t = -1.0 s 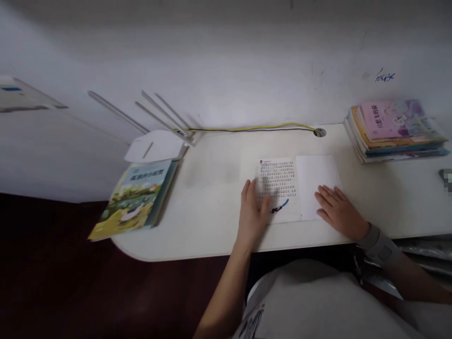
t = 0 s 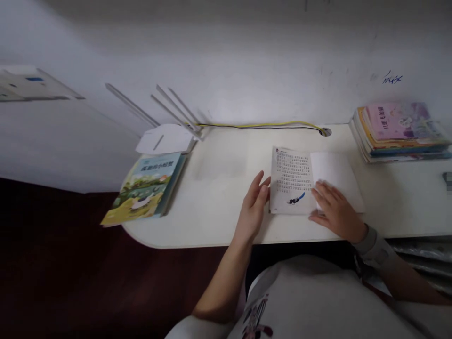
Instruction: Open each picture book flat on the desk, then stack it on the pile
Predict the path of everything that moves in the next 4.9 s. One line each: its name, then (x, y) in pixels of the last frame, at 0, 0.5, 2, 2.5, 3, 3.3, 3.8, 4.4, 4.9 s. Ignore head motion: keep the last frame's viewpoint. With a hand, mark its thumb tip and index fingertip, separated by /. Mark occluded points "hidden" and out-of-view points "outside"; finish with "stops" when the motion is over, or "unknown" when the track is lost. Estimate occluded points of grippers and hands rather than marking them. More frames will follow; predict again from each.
left hand: (264, 187)/(263, 173) (293, 202)/(295, 197) (286, 188)/(271, 171) (284, 188)/(274, 174) (284, 187)/(275, 177) (276, 185)/(276, 178) (277, 186)/(277, 176) stops
right hand: (310, 215)/(310, 192) (310, 205)/(306, 182) (314, 214)/(314, 190) (316, 212)/(317, 188) (318, 211)/(319, 188) (321, 211)/(321, 188) (323, 210)/(323, 188) (325, 209)/(324, 188) (313, 209)/(318, 188)

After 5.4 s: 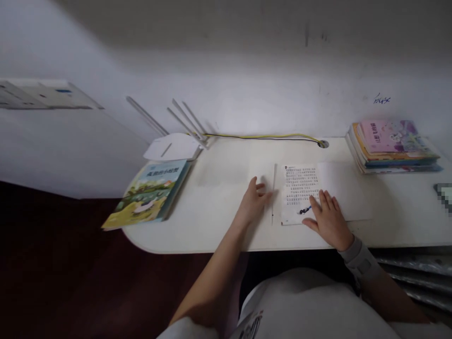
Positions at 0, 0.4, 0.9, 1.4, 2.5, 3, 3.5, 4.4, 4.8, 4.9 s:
green picture book: (319, 193) (318, 190) (328, 199) (325, 198) (326, 196) (322, 197) (316, 198) (317, 201) stops
clear plastic book cover: (307, 193) (298, 194) (292, 195) (281, 200) (282, 201) (275, 199) (270, 198) stops
left hand: (269, 191)/(260, 177) (277, 187)/(273, 190) (273, 188)/(270, 192) (303, 216)/(300, 199) (319, 225)/(307, 200) (285, 230)/(277, 198) (289, 224)/(278, 198) (291, 223)/(274, 197) stops
right hand: (303, 220)/(311, 197) (295, 218)/(301, 189) (344, 202)/(337, 191) (346, 202)/(348, 191) (322, 202)/(318, 177) (292, 203)/(285, 189) (287, 206)/(280, 192) (296, 180)/(298, 172) stops

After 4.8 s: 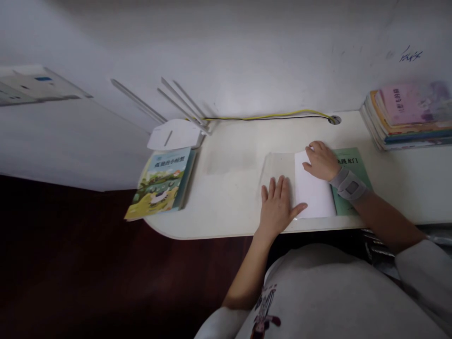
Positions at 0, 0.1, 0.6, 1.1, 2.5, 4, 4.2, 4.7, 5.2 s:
clear plastic book cover: (283, 184) (283, 184) (283, 185) (283, 188) (281, 189) (279, 191) stops
left hand: (305, 205)/(287, 179) (306, 205)/(286, 179) (306, 206)/(288, 180) (264, 175)/(271, 171) (280, 168)/(288, 157) (265, 183)/(267, 176) (266, 188)/(272, 177) (275, 175)/(284, 161) (279, 170)/(287, 160)
right hand: (306, 162)/(306, 154) (306, 163)/(307, 155) (304, 159)/(302, 146) (306, 164)/(303, 152) (309, 165)/(302, 158) (309, 163)/(303, 158) (309, 163)/(302, 158) (308, 163)/(302, 158) (308, 165)/(298, 161)

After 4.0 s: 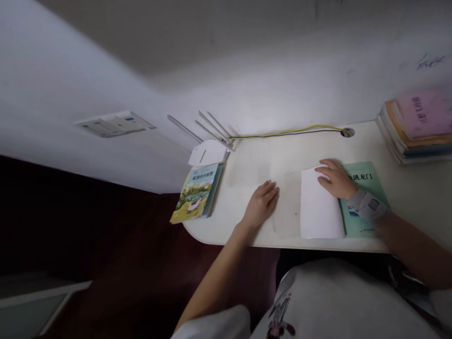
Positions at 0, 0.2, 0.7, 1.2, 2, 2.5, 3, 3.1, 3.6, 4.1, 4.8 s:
left hand: (277, 197)/(280, 189) (279, 201)/(285, 190) (287, 189)/(296, 176) (291, 184)/(300, 174) (296, 185)/(299, 173) (281, 186)/(285, 180) (340, 239)/(349, 221) (336, 235)/(347, 220) (331, 235)/(341, 221) (328, 236)/(337, 221) (281, 214)/(277, 207)
right hand: (320, 177)/(314, 172) (319, 178)/(313, 173) (318, 178)/(312, 173) (318, 180)/(309, 176) (318, 181)/(309, 176) (319, 180)/(311, 175) (315, 178)/(312, 165) (315, 181)/(312, 166) (314, 182)/(312, 168) (310, 184)/(311, 168) (316, 215)/(322, 184)

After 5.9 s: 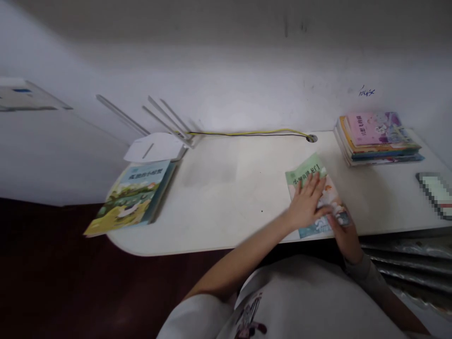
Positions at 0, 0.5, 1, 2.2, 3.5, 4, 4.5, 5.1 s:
green picture book: (316, 196) (313, 203) (310, 198) (294, 190) stops
clear plastic book cover: (316, 194) (315, 199) (311, 192) (295, 190) stops
left hand: (330, 206)/(322, 175) (289, 187)/(283, 185) (285, 172)/(285, 174) (296, 196)/(291, 177) (269, 178)/(264, 171) (271, 173)/(272, 162) (267, 174)/(267, 175) (270, 171)/(268, 167)
right hand: (327, 221)/(330, 201) (339, 202)/(342, 197) (338, 177)/(337, 180) (288, 195)/(288, 176) (299, 185)/(300, 170) (303, 176)/(303, 164) (311, 168)/(307, 171) (315, 162)/(322, 172)

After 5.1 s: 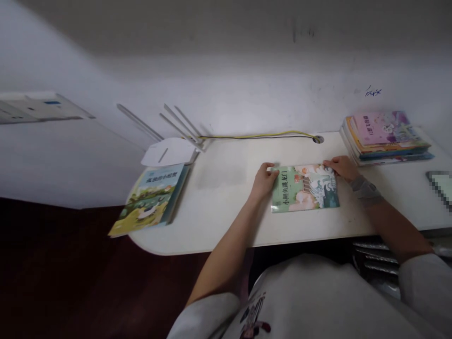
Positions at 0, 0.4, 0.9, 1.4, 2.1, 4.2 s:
green picture book: (304, 188) (305, 189) (303, 190) (307, 190) (306, 190) (385, 125)
clear plastic book cover: (304, 187) (305, 189) (303, 190) (307, 190) (306, 190) (385, 125)
left hand: (279, 171)/(276, 168) (280, 174)/(281, 172) (301, 182)/(299, 170) (296, 178)/(290, 169) (278, 171)/(277, 175) (355, 128)/(349, 122)
right hand: (323, 162)/(329, 171) (320, 168)/(322, 165) (302, 180)/(297, 170) (304, 183)/(306, 167) (304, 183)/(307, 168) (316, 167)/(318, 161)

